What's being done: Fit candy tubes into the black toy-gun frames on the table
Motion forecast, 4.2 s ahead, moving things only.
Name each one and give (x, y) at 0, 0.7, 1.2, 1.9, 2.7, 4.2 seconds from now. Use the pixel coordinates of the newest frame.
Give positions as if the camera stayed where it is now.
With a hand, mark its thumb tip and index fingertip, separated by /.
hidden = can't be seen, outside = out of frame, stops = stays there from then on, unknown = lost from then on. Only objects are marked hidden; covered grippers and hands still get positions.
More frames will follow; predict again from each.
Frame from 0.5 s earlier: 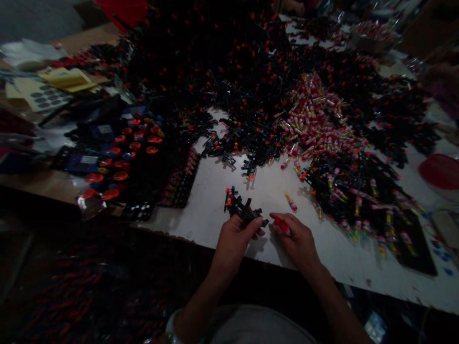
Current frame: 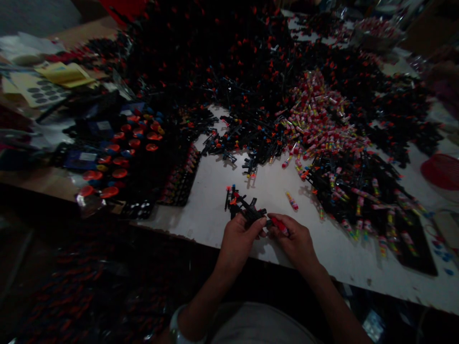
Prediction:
red glue tube: (279, 226) (337, 210) (290, 216) (280, 234) hidden (280, 218)
black toy-gun frame: (250, 213) (324, 187) hidden hidden hidden hidden
black toy-gun frame: (229, 199) (229, 199) (244, 205) (243, 207) hidden hidden
pink and yellow candy tube: (292, 202) (292, 202) (282, 209) (269, 223) hidden hidden
left hand: (268, 219)/(266, 218) (251, 204)/(245, 197) (251, 215)/(243, 205) (258, 212)/(250, 209) (256, 167)/(252, 159) (261, 211)/(261, 212)
right hand: (273, 228)/(268, 217) (321, 209)/(330, 187) (287, 214)/(281, 209) (273, 232)/(266, 225) (305, 173)/(297, 161) (271, 218)/(268, 214)

